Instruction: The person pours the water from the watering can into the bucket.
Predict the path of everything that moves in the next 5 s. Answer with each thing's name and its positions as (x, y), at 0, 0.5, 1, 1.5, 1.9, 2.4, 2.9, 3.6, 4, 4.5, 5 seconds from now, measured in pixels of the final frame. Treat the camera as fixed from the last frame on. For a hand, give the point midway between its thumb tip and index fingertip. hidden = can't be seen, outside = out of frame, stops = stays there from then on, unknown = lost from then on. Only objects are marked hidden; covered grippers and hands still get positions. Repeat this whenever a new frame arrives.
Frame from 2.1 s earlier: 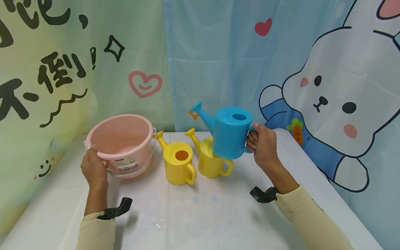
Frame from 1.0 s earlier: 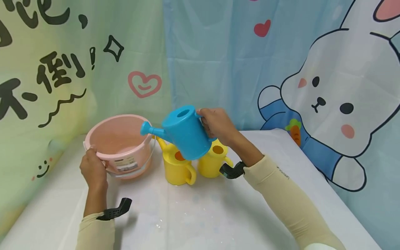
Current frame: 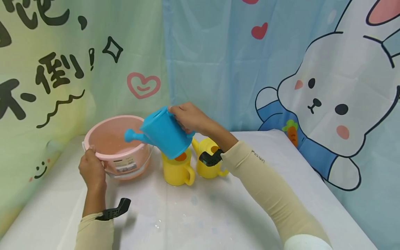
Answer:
blue watering can: (168, 133) (164, 131) (161, 130) (159, 129) stops
right hand: (182, 115) (174, 112) (168, 111) (163, 111) stops

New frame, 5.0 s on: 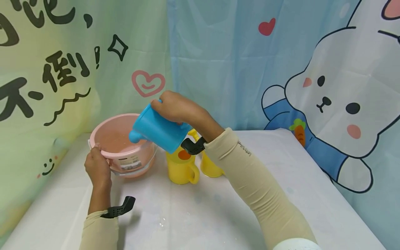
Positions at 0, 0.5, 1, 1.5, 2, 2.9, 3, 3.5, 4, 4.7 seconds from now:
right hand: (166, 109) (164, 107) (163, 107) (161, 107) (162, 107) (158, 105) stops

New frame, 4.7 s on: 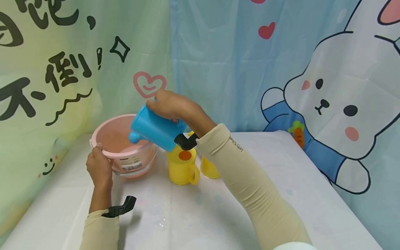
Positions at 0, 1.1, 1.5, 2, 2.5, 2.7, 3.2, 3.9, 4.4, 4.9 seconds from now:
blue watering can: (157, 128) (168, 132) (169, 134) (173, 135) (197, 123) (207, 122) (237, 119) (250, 146) (256, 157) (254, 157)
right hand: (159, 106) (179, 115) (183, 116) (193, 121) (222, 119) (232, 119) (262, 121) (271, 147) (275, 155) (272, 162)

